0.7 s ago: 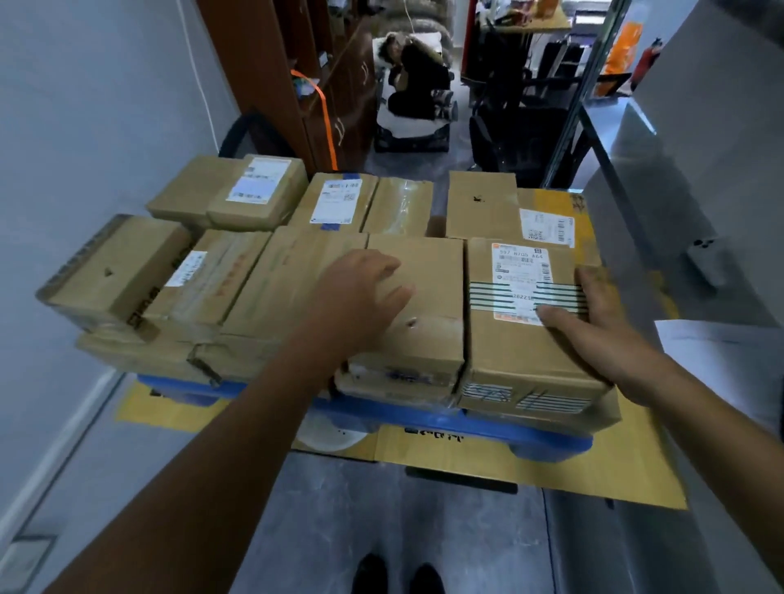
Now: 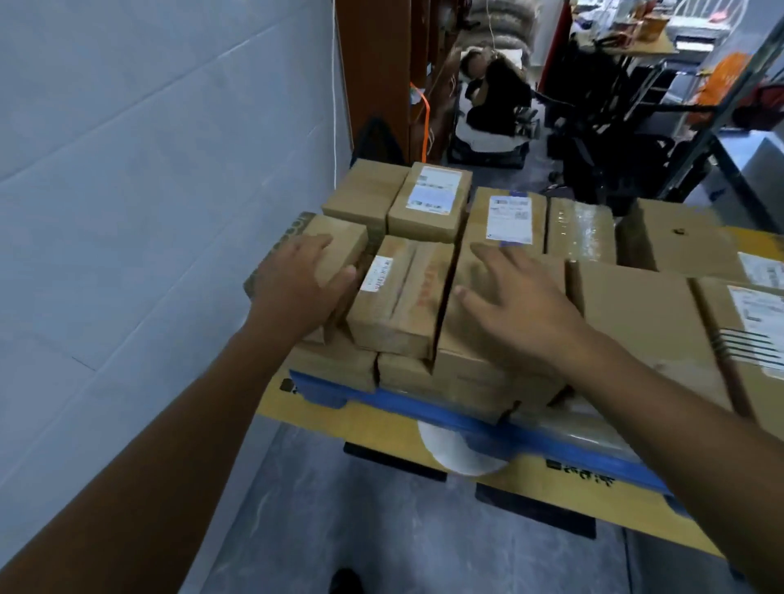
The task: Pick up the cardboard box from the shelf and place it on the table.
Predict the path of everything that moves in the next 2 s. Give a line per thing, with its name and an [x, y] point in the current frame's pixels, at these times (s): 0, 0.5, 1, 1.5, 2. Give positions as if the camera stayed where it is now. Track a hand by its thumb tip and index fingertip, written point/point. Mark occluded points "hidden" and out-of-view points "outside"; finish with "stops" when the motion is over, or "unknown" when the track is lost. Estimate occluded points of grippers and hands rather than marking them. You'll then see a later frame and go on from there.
cardboard box with green striped tape and white label: [750, 349] [750, 349] [750, 349] outside outside
cardboard box with dark patterned side: [312, 269] [309, 272] [312, 262] [342, 279] [342, 279]
left hand: [350, 267]/[326, 243] [331, 276]/[318, 250] [395, 268]/[381, 239] [577, 326]/[543, 291] [611, 333]/[566, 296]
right hand: [459, 286]/[474, 243] [403, 298]/[422, 268] [489, 290]/[507, 255] [707, 332]/[724, 306] [682, 328]/[693, 299]

